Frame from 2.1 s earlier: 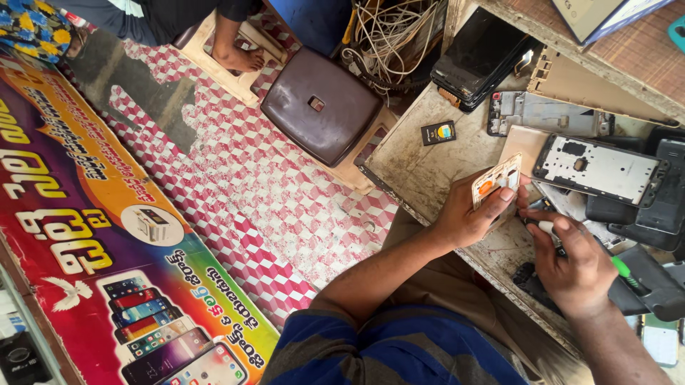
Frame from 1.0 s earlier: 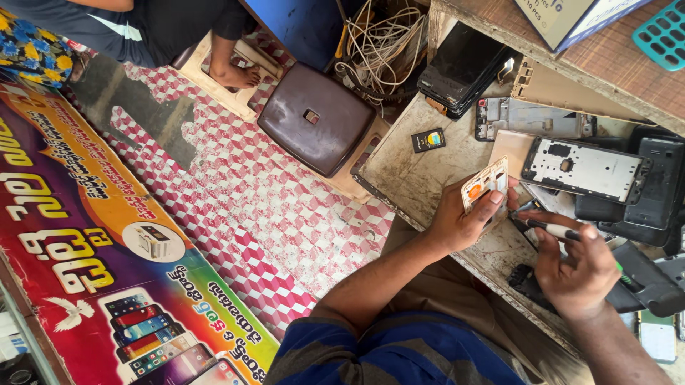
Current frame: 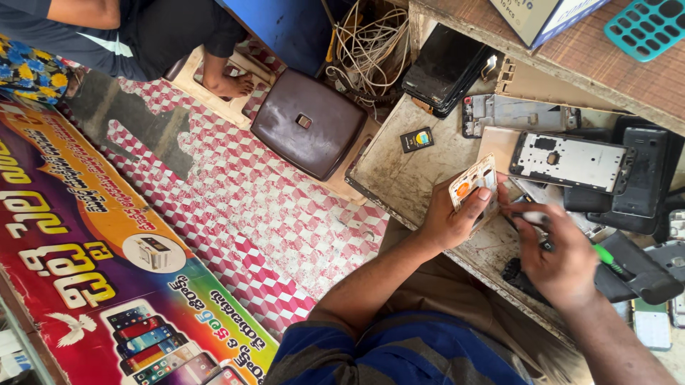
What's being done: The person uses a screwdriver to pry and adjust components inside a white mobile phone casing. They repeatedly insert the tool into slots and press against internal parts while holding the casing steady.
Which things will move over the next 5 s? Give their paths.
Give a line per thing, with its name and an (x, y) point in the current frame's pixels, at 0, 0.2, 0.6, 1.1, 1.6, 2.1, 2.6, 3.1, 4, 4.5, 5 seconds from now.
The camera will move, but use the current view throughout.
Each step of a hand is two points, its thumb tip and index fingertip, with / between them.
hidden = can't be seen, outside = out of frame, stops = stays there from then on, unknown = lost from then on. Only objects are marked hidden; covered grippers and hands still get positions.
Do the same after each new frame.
black and white screwdriver: (533, 217) (536, 223) (529, 221) (594, 221) (549, 213) (568, 216) (604, 222) (610, 244) (583, 248) (568, 238) (589, 235)
left hand: (487, 190)/(502, 178) (485, 189)/(500, 178) (482, 188)/(499, 176) (488, 191)/(506, 179) (485, 190)/(503, 174) (483, 189)/(501, 174) (451, 182)/(485, 172) (439, 165)/(481, 161) (445, 171)/(488, 165) (444, 169)/(484, 165) (450, 168)/(489, 170)
right hand: (524, 222)/(562, 211) (524, 224)/(556, 206) (512, 220)/(546, 217) (568, 220)/(662, 218) (531, 220)/(583, 207) (535, 221)/(600, 201) (562, 223)/(667, 217) (602, 253)/(627, 221) (610, 263)/(555, 231) (593, 248)/(545, 221) (541, 234)/(609, 240)

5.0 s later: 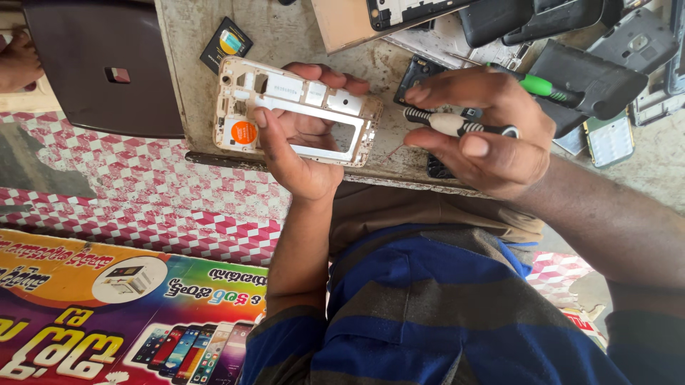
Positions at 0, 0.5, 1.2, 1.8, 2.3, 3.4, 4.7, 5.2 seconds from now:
white phone casing with orange sticker: (296, 112) (295, 109) (289, 110) (286, 112) (286, 111) (292, 111) (292, 129) (293, 124)
black and white screwdriver: (446, 124) (445, 136) (446, 144) (446, 132) (449, 137) (387, 119) (383, 129) (384, 129)
left hand: (255, 115)/(312, 76) (250, 105)/(310, 76) (245, 112)/(305, 80) (242, 117)/(303, 80) (243, 117)/(304, 82) (304, 129)/(327, 79) (318, 148)/(332, 119) (316, 145)/(332, 121)
right hand: (402, 142)/(459, 138) (422, 133)/(455, 146) (437, 140)/(458, 153) (434, 136)/(465, 141) (430, 156)/(459, 151) (407, 132)/(422, 123) (406, 147)/(403, 136) (412, 138)/(404, 134)

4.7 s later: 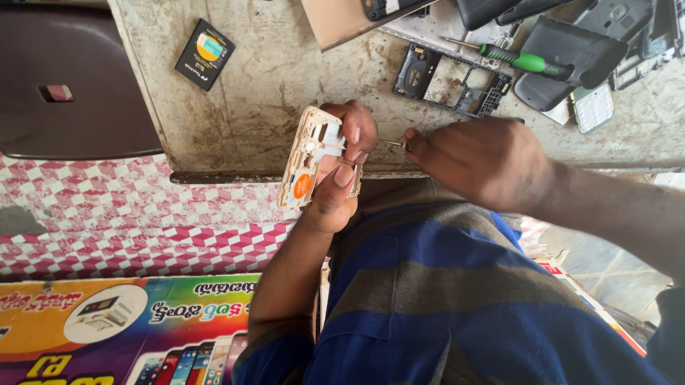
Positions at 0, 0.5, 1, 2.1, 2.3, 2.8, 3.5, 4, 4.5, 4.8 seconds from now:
white phone casing with orange sticker: (319, 158) (319, 153) (314, 161) (321, 145) (326, 142) (329, 148) (324, 150) (328, 147) (319, 137) (326, 142)
black and white screwdriver: (400, 143) (402, 144) (402, 129) (463, 174) stops
small black phone housing piece: hidden hidden hidden hidden hidden hidden (415, 186) (633, 79) hidden hidden
left hand: (353, 177)/(355, 141) (351, 174)/(355, 144) (347, 177)/(345, 142) (334, 158)/(355, 124) (341, 158)/(361, 126) (335, 150)/(353, 119) (335, 155)/(353, 119) (332, 157)/(359, 122) (316, 149)/(348, 116) (323, 150)/(357, 121)
right hand: (422, 158)/(419, 148) (428, 149)/(420, 146) (421, 124)/(424, 129) (442, 166)/(442, 158) (423, 250)/(414, 241) (393, 181)/(392, 168) (430, 226)/(423, 211) (684, 124)/(682, 108) (515, 161)/(534, 155) (465, 188)/(478, 171)

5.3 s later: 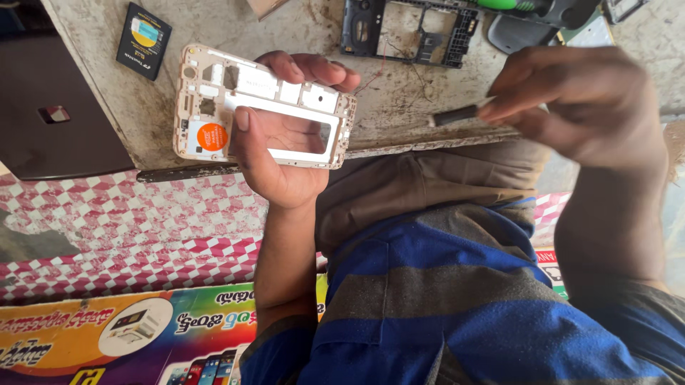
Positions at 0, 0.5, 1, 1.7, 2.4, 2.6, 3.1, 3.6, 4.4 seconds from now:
white phone casing with orange sticker: (264, 108) (257, 101) (261, 101) (256, 141) (383, 131) (356, 115) (298, 78) (314, 104) (265, 147)
black and white screwdriver: (476, 109) (667, 126) (613, 41) hidden hidden hidden hidden (552, 257) (413, 140)
left hand: (241, 107)/(295, 81) (230, 103)/(280, 75) (229, 91)/(278, 67) (234, 70)/(266, 67) (403, 21)/(440, 50) (395, 29)/(427, 59) (279, 13)/(310, 22) (287, 87)/(331, 62) (236, 144)/(291, 101)
right hand: (503, 118)/(499, 104) outside/(660, 71) (672, 15)/(555, 67) (447, 180)/(447, 160) (446, 124)/(439, 102) (426, 120)/(418, 102) (422, 153)/(420, 150) (514, 254)/(488, 236) (393, 138)/(400, 124)

